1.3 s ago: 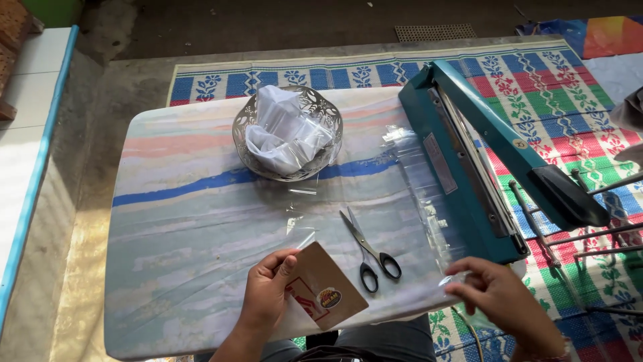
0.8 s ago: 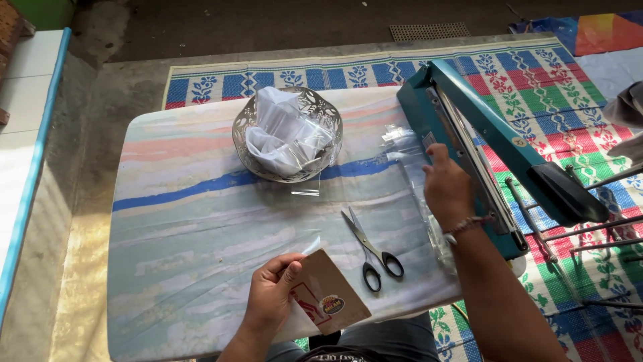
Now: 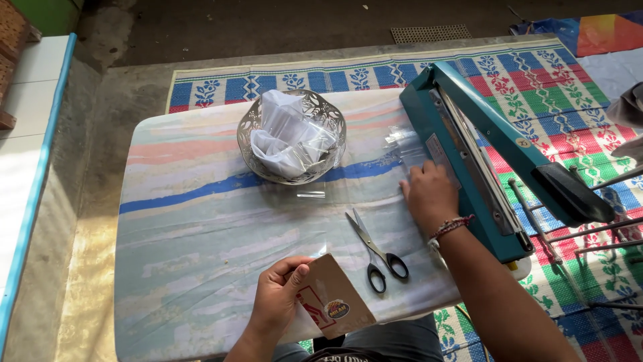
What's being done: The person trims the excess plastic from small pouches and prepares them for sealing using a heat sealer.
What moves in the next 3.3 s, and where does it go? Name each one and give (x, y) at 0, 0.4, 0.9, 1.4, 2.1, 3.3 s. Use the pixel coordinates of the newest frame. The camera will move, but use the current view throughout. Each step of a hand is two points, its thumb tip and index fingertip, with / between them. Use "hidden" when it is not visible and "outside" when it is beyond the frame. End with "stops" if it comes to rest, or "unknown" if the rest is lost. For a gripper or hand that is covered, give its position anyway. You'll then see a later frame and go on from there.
brown cardboard piece with sticker: (333, 296) (333, 297) (361, 226) (327, 266) (376, 219) (376, 219)
clear plastic strip: (320, 251) (320, 253) (324, 205) (329, 244) (338, 310) (343, 258)
left hand: (305, 268)/(312, 262) (309, 268)/(314, 262) (328, 300)/(331, 289) (352, 332)/(363, 333) (347, 332)/(353, 336) (344, 295)/(336, 288)
right hand: (400, 184)/(412, 176) (361, 254)/(354, 240) (375, 229)/(365, 217) (337, 269)/(328, 253) (375, 211)/(377, 201) (348, 262)/(359, 263)

